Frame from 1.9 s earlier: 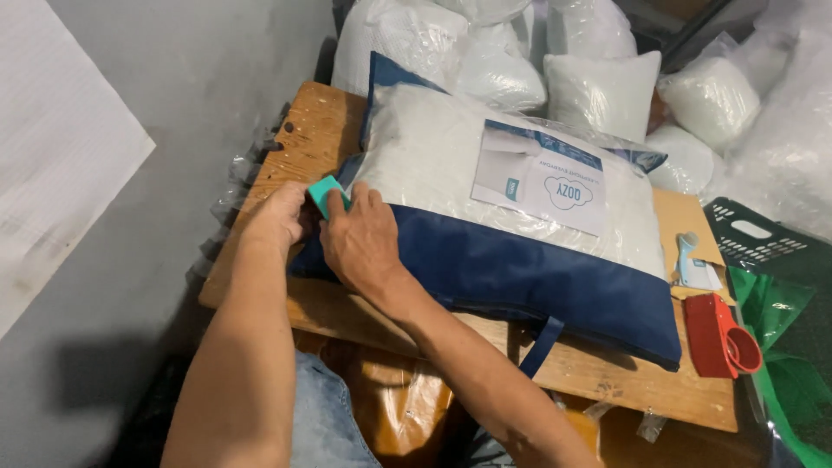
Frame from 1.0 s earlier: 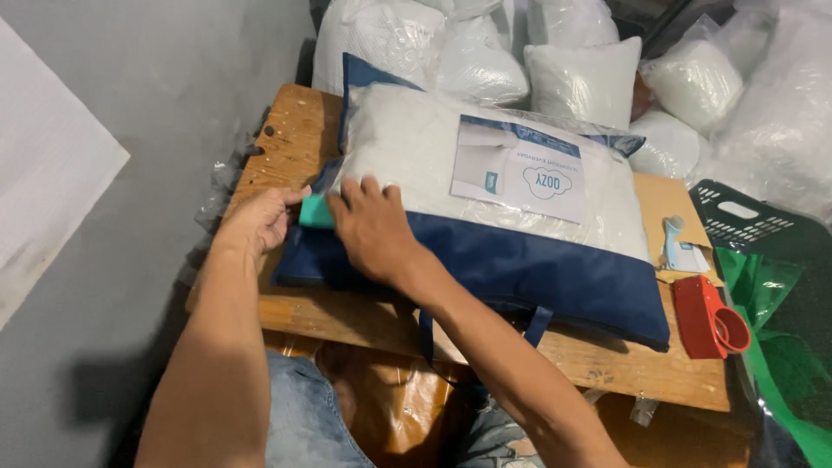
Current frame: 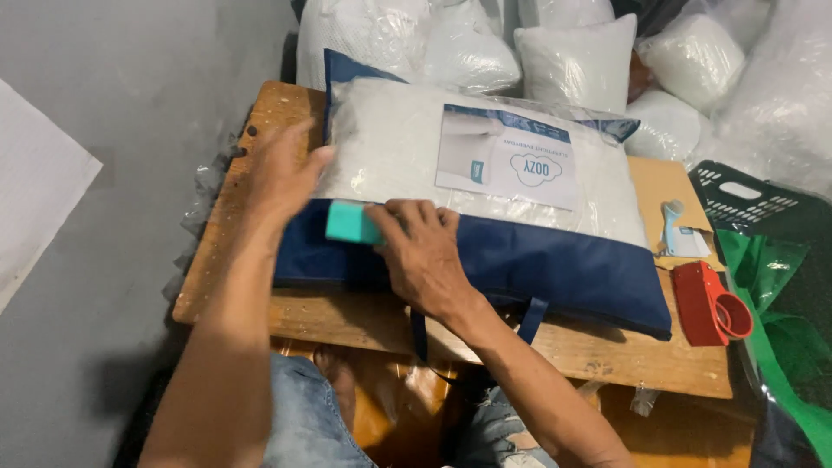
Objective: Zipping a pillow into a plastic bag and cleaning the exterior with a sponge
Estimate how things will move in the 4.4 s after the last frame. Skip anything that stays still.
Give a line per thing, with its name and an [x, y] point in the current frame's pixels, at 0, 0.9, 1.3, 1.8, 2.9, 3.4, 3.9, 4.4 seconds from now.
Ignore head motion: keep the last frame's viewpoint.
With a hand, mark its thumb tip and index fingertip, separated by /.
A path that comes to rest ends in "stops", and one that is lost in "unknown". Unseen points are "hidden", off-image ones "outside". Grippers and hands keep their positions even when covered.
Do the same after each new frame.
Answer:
white pillow in a clear and navy plastic bag: [472, 202] [472, 202] [472, 202] [472, 202] [486, 197] [499, 203] stops
teal sponge: [356, 224] [419, 232] [406, 302] [460, 255] [514, 229] [512, 228] [484, 242] [464, 308]
left hand: [333, 149]/[311, 123] [424, 190]/[418, 146] [424, 190]/[417, 143] [419, 193]/[416, 144] [430, 305]/[406, 299] [418, 360]/[418, 341] [559, 180]/[546, 176] [523, 209]/[529, 189]
right hand: [379, 243]/[367, 209] [433, 251]/[430, 219] [418, 319]/[412, 293] [480, 275]/[472, 240] [514, 255]/[524, 219] [514, 251]/[522, 217] [511, 253]/[498, 222] [486, 320]/[473, 292]

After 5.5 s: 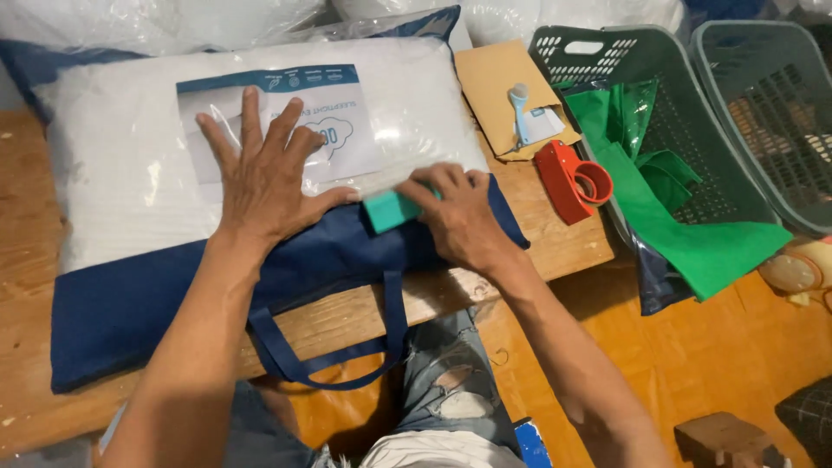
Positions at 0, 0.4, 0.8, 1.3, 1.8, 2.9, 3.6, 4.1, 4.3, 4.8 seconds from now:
teal sponge: [395, 208] [427, 272] [445, 194] [524, 236] [492, 200] [539, 236] [505, 213] [452, 137] [473, 164] [321, 147]
left hand: [354, 195]/[318, 138] [357, 202]/[322, 140] [389, 223]/[386, 155] [389, 236]/[389, 167] [392, 241]/[393, 172] [381, 241]/[386, 172] [384, 240]/[358, 143] [372, 250]/[309, 123] [375, 253]/[311, 127] [313, 249]/[203, 110]
right hand: [433, 212]/[400, 189] [453, 278]/[432, 252] [425, 211]/[452, 167] [523, 233]/[545, 206] [495, 208]/[498, 182] [521, 241]/[551, 210] [491, 234]/[528, 189] [437, 163]/[446, 122] [467, 170]/[474, 154] [312, 178]/[325, 129]

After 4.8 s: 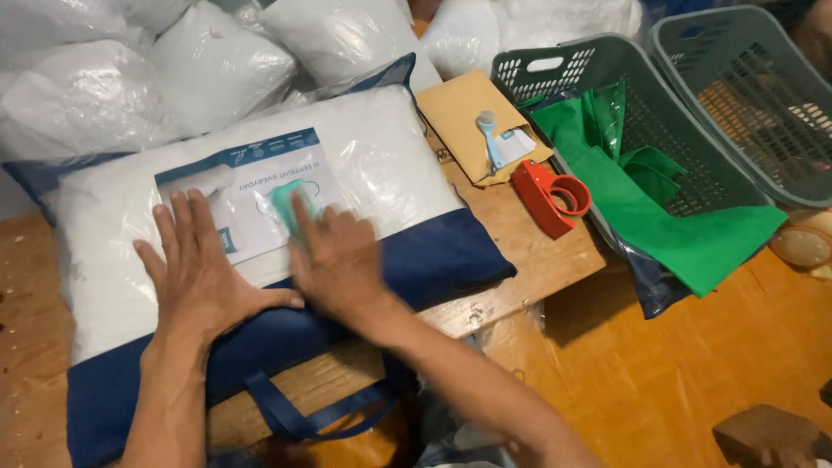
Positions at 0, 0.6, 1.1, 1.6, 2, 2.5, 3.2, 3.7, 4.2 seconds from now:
teal sponge: [295, 209] [458, 193] [238, 203] [421, 142] [404, 125] [357, 110] [430, 130] [251, 105] [358, 114]
left hand: [304, 303]/[188, 193] [305, 305]/[198, 200] [265, 260]/[182, 190] [298, 261]/[186, 190] [299, 267]/[185, 186] [301, 268]/[188, 193] [140, 239]/[54, 246] [289, 211]/[202, 126] [319, 213]/[230, 163]
right hand: [292, 238]/[296, 194] [461, 203]/[460, 189] [242, 227]/[230, 186] [425, 148]/[431, 136] [398, 144]/[411, 116] [369, 138]/[363, 107] [434, 137]/[430, 139] [273, 145]/[256, 89] [371, 130]/[364, 104]

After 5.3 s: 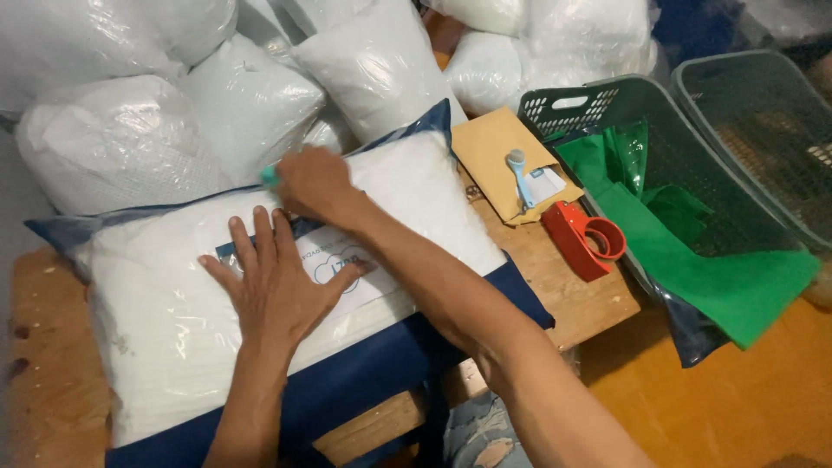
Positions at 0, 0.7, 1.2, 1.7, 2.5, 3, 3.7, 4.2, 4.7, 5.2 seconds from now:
white pillow in a clear and navy plastic bag: [302, 291] [302, 291] [302, 291] [302, 291] [302, 291] [298, 307] [303, 299] [302, 292] [307, 293] [307, 299]
teal sponge: [273, 177] [393, 141] [421, 129] [465, 192] [335, 278] [320, 226] [386, 208] [294, 461] [318, 429] outside
left hand: [366, 263]/[271, 209] [367, 268]/[272, 214] [366, 267]/[272, 211] [363, 260]/[269, 209] [228, 249]/[150, 224] [156, 430]/[156, 417] [281, 453]/[263, 453] [284, 451]/[282, 450] [305, 447]/[308, 451] [324, 456]/[325, 437]
right hand: [290, 193]/[293, 184] [416, 146]/[414, 136] [430, 145]/[431, 119] [470, 209]/[477, 189] [348, 315]/[343, 269] [343, 251]/[326, 217] [395, 230]/[405, 192] outside/[301, 442] [340, 453]/[333, 416] outside/[283, 449]

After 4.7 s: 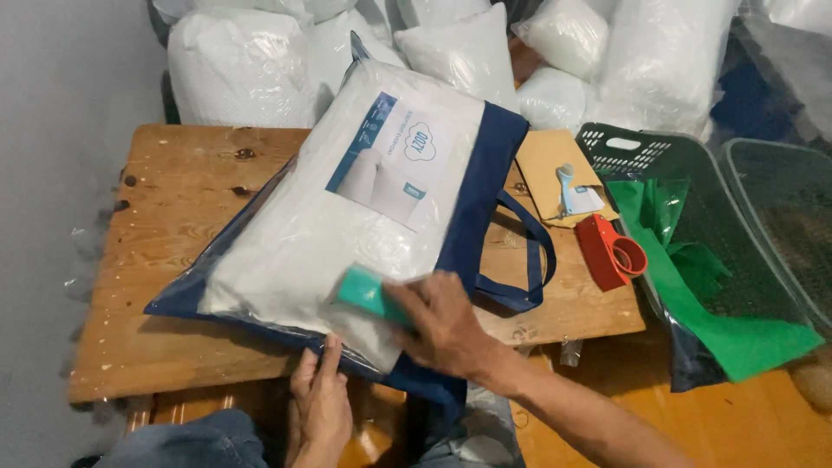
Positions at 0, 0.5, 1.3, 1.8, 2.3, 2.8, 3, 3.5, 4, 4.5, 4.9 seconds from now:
teal sponge: [373, 295] [331, 317] [303, 282] [257, 334] [251, 270] [257, 218] [238, 179] [188, 312] [194, 307] [251, 276] [390, 95]
left hand: [331, 340]/[331, 346] [350, 346]/[352, 335] [259, 328]/[276, 329] [300, 347]/[291, 332] [277, 330]/[277, 341] [266, 332]/[277, 338] [274, 333]/[277, 333] [274, 333]/[275, 340] [259, 330]/[259, 318] [255, 334]/[266, 327] [246, 336]/[296, 344]
right hand: [383, 322]/[389, 288] [346, 341]/[344, 300] [337, 309]/[314, 277] [282, 351]/[260, 322] [267, 286]/[250, 264] [273, 207]/[283, 215] [247, 185]/[257, 186] [216, 311]/[227, 311] [240, 322]/[212, 293] [286, 282]/[274, 277] [401, 110]/[401, 94]

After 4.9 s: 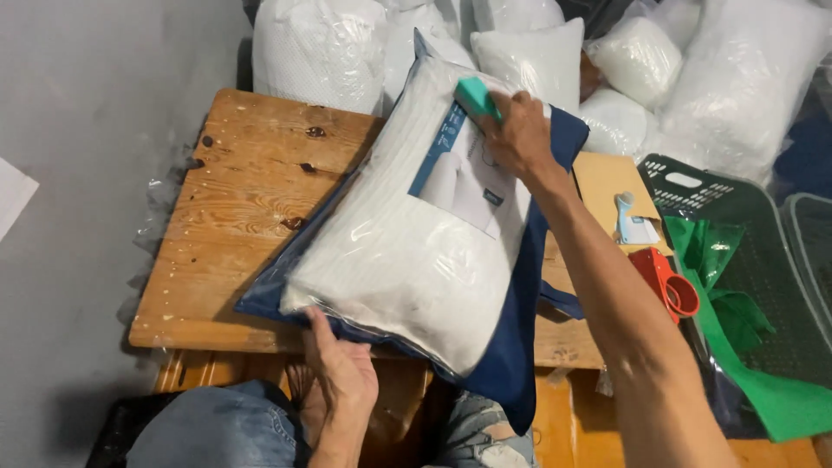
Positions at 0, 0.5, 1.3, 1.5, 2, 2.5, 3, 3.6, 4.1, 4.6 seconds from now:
white pillow in a clear and navy plastic bag: [426, 218] [427, 216] [429, 209] [433, 201] [434, 216] [435, 162] [436, 155] [447, 157] [441, 156] [433, 155]
teal sponge: [477, 100] [447, 177] [442, 234] [431, 361] [501, 270] [491, 172] [492, 266] [525, 291] [530, 291] [559, 245]
left hand: [308, 314]/[351, 329] [323, 301]/[308, 327] [347, 294]/[340, 319] [346, 300]/[338, 323] [370, 305]/[358, 329] [399, 247]/[392, 276] [418, 276]/[420, 282] [457, 286]/[456, 296] [491, 301]/[489, 311] [382, 270]/[379, 281]
right hand: [487, 117]/[487, 100] [487, 203]/[472, 170] [461, 262]/[456, 224] [456, 362]/[431, 353] [504, 302]/[521, 262] [498, 200]/[508, 166] [481, 290]/[508, 260] [514, 313]/[540, 286] [518, 312]/[545, 286] [547, 266]/[577, 237]

